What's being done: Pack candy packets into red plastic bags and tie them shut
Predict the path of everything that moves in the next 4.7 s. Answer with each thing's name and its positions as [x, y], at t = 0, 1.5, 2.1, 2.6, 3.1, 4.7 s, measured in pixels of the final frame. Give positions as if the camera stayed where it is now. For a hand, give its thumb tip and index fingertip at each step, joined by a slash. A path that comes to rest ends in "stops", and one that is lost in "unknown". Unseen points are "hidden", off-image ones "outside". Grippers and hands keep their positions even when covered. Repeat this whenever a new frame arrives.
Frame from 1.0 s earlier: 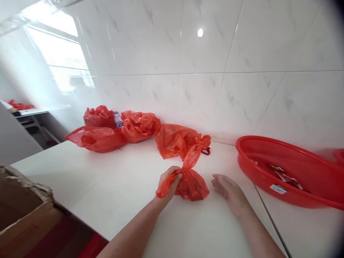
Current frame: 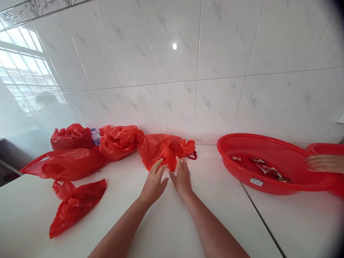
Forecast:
thin red plastic bag: [177, 150] [199, 163] [190, 167] [193, 178] [205, 173] [204, 183]
left hand: [166, 176]/[168, 166] [187, 172]/[179, 155] [171, 165]/[174, 164] [212, 208]/[217, 198] [185, 171]/[183, 162] [182, 175]/[182, 173]
right hand: [173, 170]/[177, 158] [216, 163]/[209, 172] [246, 172]/[239, 178] [208, 185]/[204, 180] [229, 175]/[224, 170] [212, 183]/[214, 177]

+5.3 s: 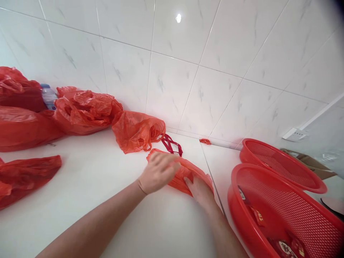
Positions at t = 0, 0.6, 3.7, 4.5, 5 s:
thin red plastic bag: [184, 174] [180, 185] [164, 187] [165, 187] [169, 188]
handful of candy packets: hidden [289, 249] [289, 249] [267, 205] [255, 183]
left hand: [171, 167]/[174, 164] [164, 195]/[175, 171] [161, 162]/[158, 162] [161, 163]/[157, 161] [159, 163]/[157, 163]
right hand: [185, 176]/[186, 178] [191, 179]/[193, 180] unknown

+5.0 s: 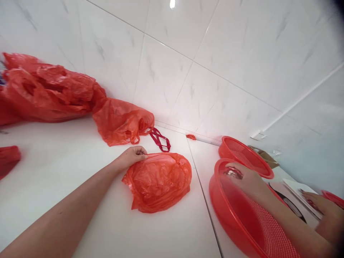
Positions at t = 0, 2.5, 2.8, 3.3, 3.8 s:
handful of candy packets: [233, 173] [157, 177] stops
handful of red candy packets: hidden hidden [211, 160] [159, 167] [159, 167]
right hand: [230, 175]/[224, 170] [234, 170]/[232, 168] [209, 166]/[203, 159] [180, 158]/[180, 159] [182, 168]/[183, 164]

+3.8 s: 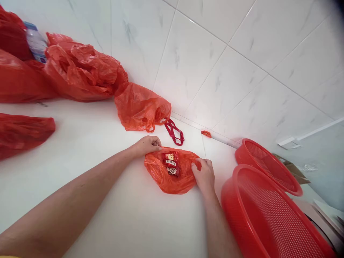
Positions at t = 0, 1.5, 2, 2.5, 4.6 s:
thin red plastic bag: [172, 173] [176, 166] [164, 162] [168, 164] [172, 167]
left hand: [162, 150]/[160, 149] [138, 134]/[135, 135] [119, 138]/[119, 128] [151, 147]/[149, 141] [160, 153]/[160, 153]
right hand: [194, 164]/[195, 159] [218, 166]/[214, 165] [221, 164]/[204, 160] [208, 165]/[205, 161] [196, 155]/[186, 150]

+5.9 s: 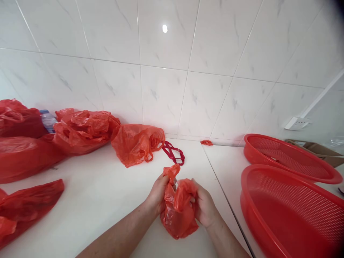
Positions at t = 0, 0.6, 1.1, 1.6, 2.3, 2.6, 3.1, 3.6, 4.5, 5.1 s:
red plastic bag of candy: [26, 208] [26, 208] [26, 208] [26, 208] [26, 208] [26, 208] [26, 208] [26, 208] [26, 208] [73, 199]
thin red plastic bag: [178, 209] [184, 210] [181, 212] [181, 215] [185, 215] [190, 212] [195, 208] [193, 215] [34, 226] [71, 224]
left hand: [175, 176]/[171, 180] [188, 199]/[187, 175] [180, 180]/[179, 184] [179, 178]/[182, 184] [180, 191]/[189, 190] [179, 203]/[189, 206] [189, 244]/[202, 252] [199, 247]/[192, 196] [32, 206]/outside [69, 220]/[71, 198]
right hand: [195, 178]/[186, 189] [190, 178]/[192, 190] [193, 179]/[191, 198] [184, 194]/[182, 182] [192, 185]/[186, 179] [197, 181]/[195, 175] [204, 180]/[201, 175] [193, 179]/[189, 182] [180, 192]/[180, 193] [180, 193]/[180, 194]

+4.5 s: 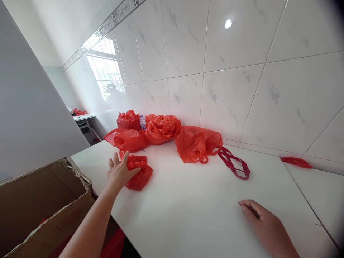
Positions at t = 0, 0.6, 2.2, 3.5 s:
red plastic bag of candy: [137, 162] [157, 170] hidden hidden
thin red plastic bag: [139, 178] [153, 186] hidden hidden
left hand: [139, 167]/[128, 153] [152, 183]/[153, 170] unknown

